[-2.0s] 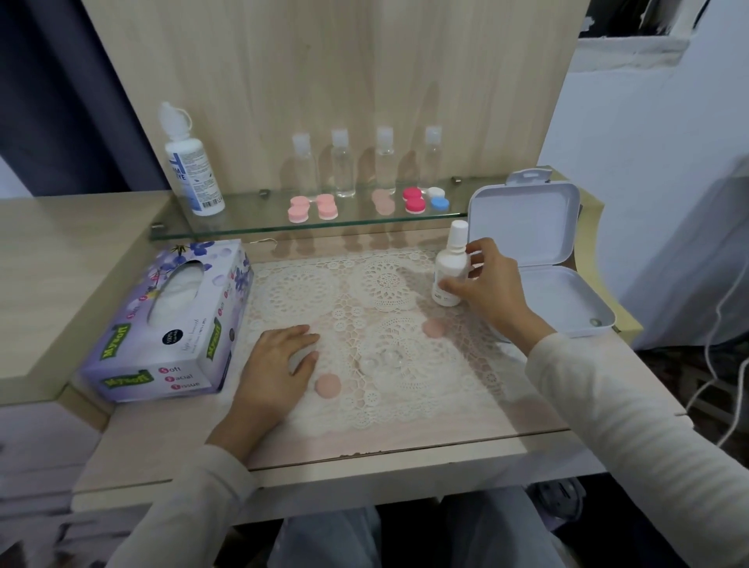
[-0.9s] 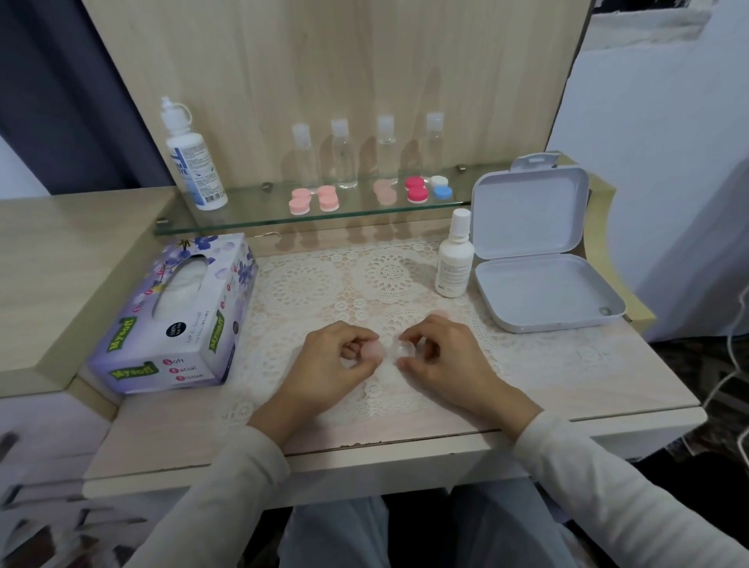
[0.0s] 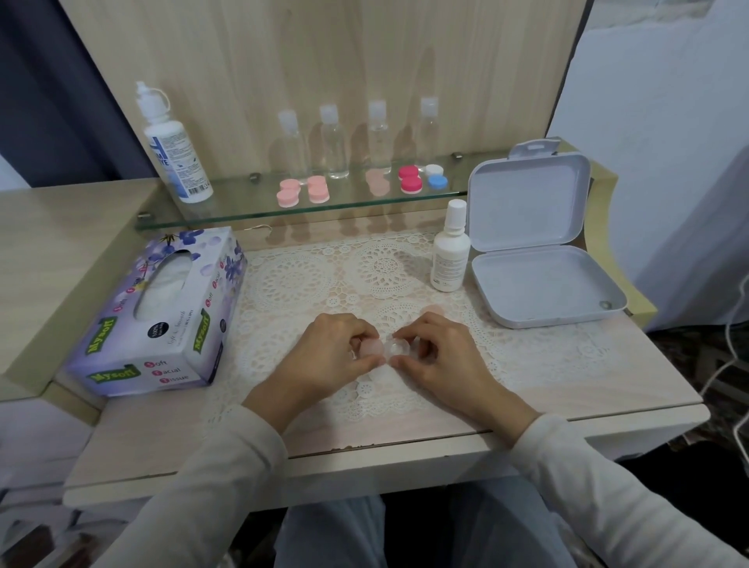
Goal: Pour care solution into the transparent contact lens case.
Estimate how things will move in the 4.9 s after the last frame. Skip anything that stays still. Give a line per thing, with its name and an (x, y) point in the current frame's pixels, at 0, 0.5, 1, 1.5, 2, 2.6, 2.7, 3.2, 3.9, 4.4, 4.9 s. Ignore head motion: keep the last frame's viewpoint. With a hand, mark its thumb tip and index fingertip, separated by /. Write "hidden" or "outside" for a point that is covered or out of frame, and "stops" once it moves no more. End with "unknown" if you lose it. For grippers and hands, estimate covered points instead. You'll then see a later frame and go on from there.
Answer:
pale pink lens case cap: (432, 310) (432, 310) (432, 310) (432, 310) (432, 310) (432, 310) (432, 310) (429, 314) (426, 320) (400, 345) (399, 351)
right hand: (386, 355)/(388, 335) (388, 355)/(391, 334) (387, 355)/(390, 337) (387, 354)/(389, 338) (388, 355)/(389, 338) (389, 355)/(387, 337) (389, 355)/(387, 337) (396, 356)/(388, 335) (425, 311)/(417, 309) (399, 341)/(383, 331) (390, 345)/(403, 341)

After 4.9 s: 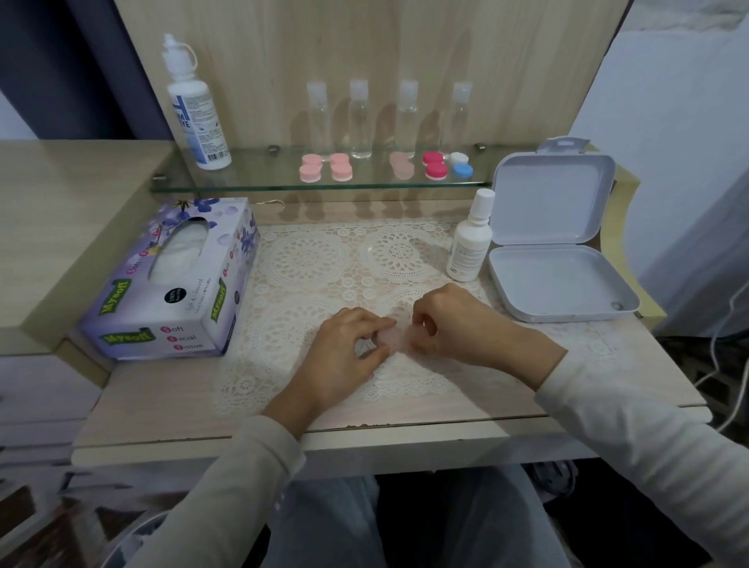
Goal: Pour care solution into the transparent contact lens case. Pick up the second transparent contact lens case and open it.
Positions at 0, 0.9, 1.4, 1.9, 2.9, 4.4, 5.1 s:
transparent contact lens case: (401, 337) (400, 337) (400, 335) (402, 332) (389, 286) (373, 162) hidden
pale pink lens case cap: (389, 337) (387, 337) (387, 335) (390, 334) (385, 294) (374, 168) hidden
pale pink lens case cap: (415, 335) (412, 336) (413, 335) (417, 329) (395, 277) (374, 154) hidden
left hand: (396, 345)/(397, 319) (396, 344)/(397, 321) (394, 343)/(395, 317) (390, 338)/(398, 311) (391, 302)/(382, 292) (385, 164)/(375, 153) (410, 169)/(407, 155)
right hand: (406, 329)/(418, 327) (404, 327)/(406, 330) (417, 333)/(410, 331) (419, 323)/(406, 319) (443, 342)/(449, 305) (445, 340)/(448, 318) (445, 340)/(447, 319)

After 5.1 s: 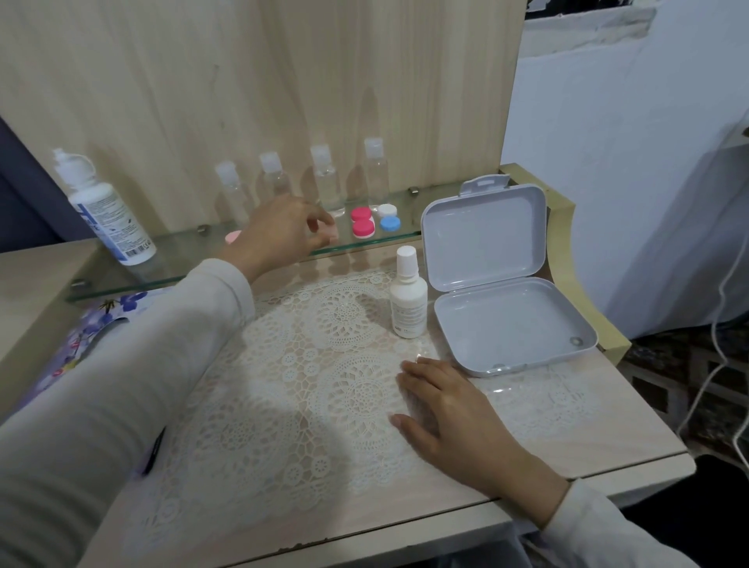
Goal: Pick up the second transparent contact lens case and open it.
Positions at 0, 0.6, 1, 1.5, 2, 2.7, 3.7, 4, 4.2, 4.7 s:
transparent contact lens case: (326, 228) (326, 240) (335, 391) (336, 404) (337, 416) stops
pale pink lens case cap: (329, 233) (324, 246) (327, 401) (320, 413) (323, 420) (325, 424) (323, 419) (323, 423) (316, 415) (292, 435)
pale pink lens case cap: (327, 226) (329, 230) (343, 379) (348, 395) (350, 413) stops
left hand: (335, 232)/(333, 217) (331, 248)/(331, 231) (331, 412)/(342, 390) (334, 427)/(332, 385) (325, 423)/(335, 390) (323, 428)/(335, 404) (351, 424)/(328, 392) (318, 424)/(338, 392) (325, 416)/(324, 388) (339, 437)/(329, 400)
right hand: (391, 416)/(397, 385) (390, 417)/(397, 384) (391, 417)/(399, 378) (351, 408)/(344, 358) (346, 419)/(345, 409) (341, 427)/(340, 410) (343, 425)/(341, 408) (346, 424)/(339, 410) (346, 425)/(339, 406) (346, 426)/(340, 403)

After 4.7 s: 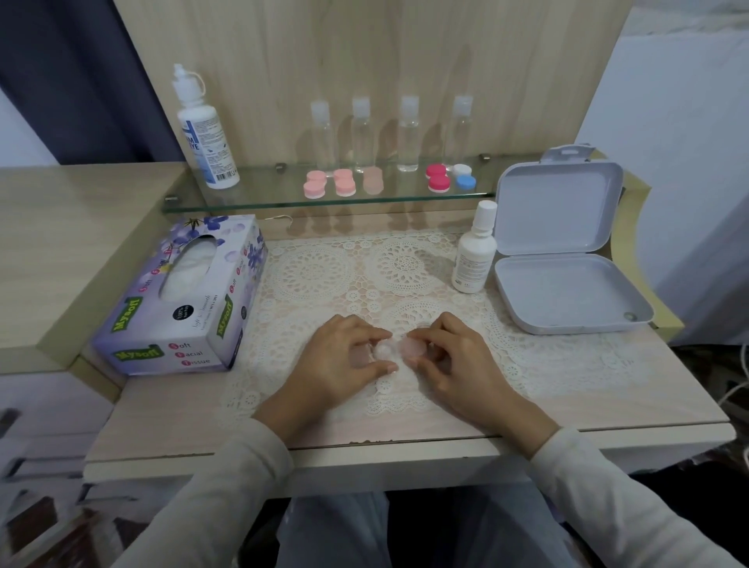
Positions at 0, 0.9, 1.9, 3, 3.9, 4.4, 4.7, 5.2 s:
transparent contact lens case: (398, 349) (394, 348) (396, 349) (398, 351) (398, 348) (508, 311) (600, 274) (586, 268)
pale pink lens case cap: (412, 348) (411, 346) (413, 347) (438, 347) (441, 350) stops
left hand: (402, 364)/(392, 333) (398, 358)/(390, 335) (399, 361)/(391, 338) (399, 360)/(391, 339) (397, 359)/(392, 337) (431, 347)/(422, 315) (478, 367)/(464, 329) (465, 359)/(463, 329)
right hand: (407, 356)/(403, 337) (411, 347)/(393, 336) (413, 346)/(395, 332) (420, 356)/(425, 333) (404, 356)/(407, 337) (502, 324)/(508, 310) (580, 285)/(590, 270) (586, 279)/(578, 258)

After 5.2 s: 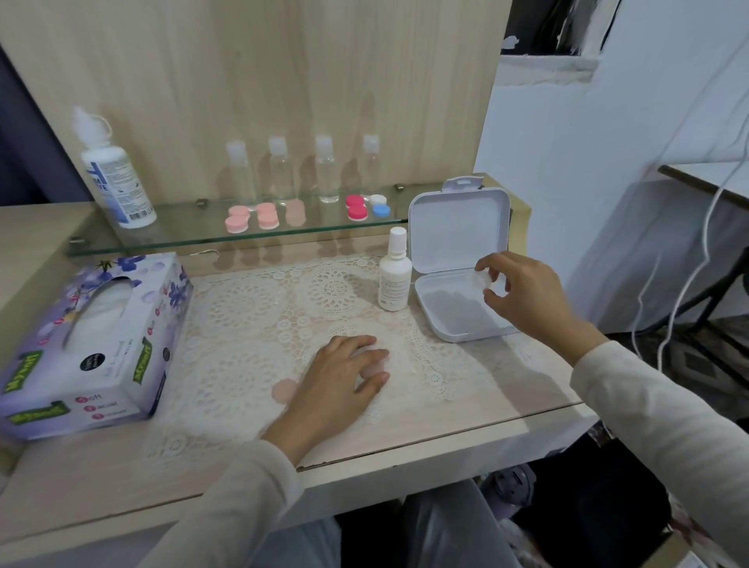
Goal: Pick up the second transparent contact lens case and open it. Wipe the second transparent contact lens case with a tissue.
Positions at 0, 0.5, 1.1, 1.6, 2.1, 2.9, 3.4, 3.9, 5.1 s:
transparent contact lens case: (486, 280) (488, 285) (489, 290) (407, 318) (310, 369) stops
white tissue: hidden hidden hidden hidden hidden hidden hidden (112, 300) (251, 354)
left hand: (389, 373)/(390, 345) (388, 373)/(390, 347) (390, 371)/(391, 347) (352, 347)/(351, 327) (256, 377)/(253, 358) (102, 306)/(110, 297) (101, 316)/(111, 311) (87, 300)/(92, 311) (264, 342)/(278, 317)
right hand: (488, 289)/(479, 271) (491, 292)/(477, 277) (488, 300)/(483, 281) (405, 325)/(407, 308) (323, 374)/(326, 362) (316, 382)/(327, 346) (318, 382)/(327, 345) (318, 383)/(328, 348) (283, 338)/(286, 288)

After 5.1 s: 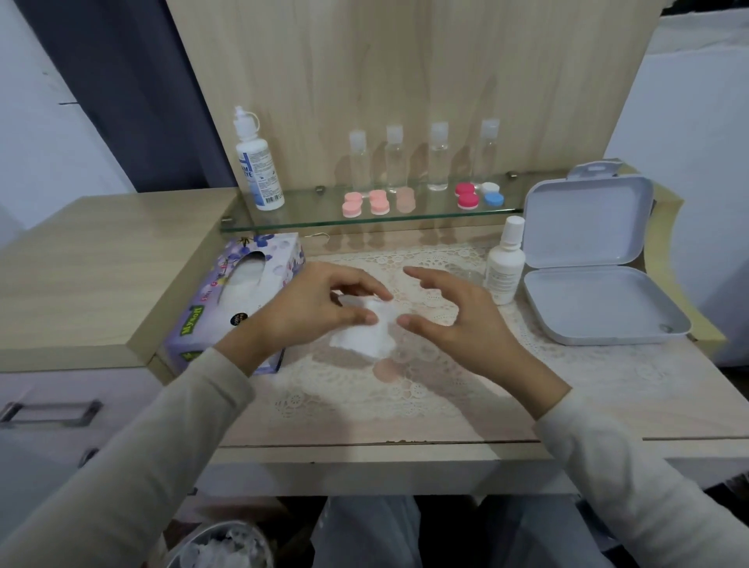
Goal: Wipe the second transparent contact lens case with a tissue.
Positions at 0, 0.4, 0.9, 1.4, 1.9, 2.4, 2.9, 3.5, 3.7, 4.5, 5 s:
transparent contact lens case: (412, 353) (412, 353) (412, 353) (412, 353) (421, 351) (436, 357) stops
white tissue: (367, 328) (376, 334) (401, 362) (375, 344) (382, 374) (405, 370) (408, 371) (413, 374) stops
left hand: (379, 318)/(394, 297) (388, 316)/(391, 311) (394, 326)/(410, 310) (371, 329)/(369, 329) (392, 357)/(397, 355) (426, 357)/(415, 346) (411, 346)/(412, 344) (419, 368)/(416, 369) (417, 360)/(410, 363) (412, 363)/(414, 359) (411, 358)/(407, 361)
right hand: (395, 317)/(400, 270) (398, 327)/(402, 340) (409, 351)/(421, 332) (423, 336)/(425, 333) (419, 353)/(417, 330) (434, 369)/(432, 347) (434, 366)/(429, 348) (435, 367)/(430, 350) (433, 367)/(428, 348) (434, 364)/(429, 346) (433, 364)/(428, 353)

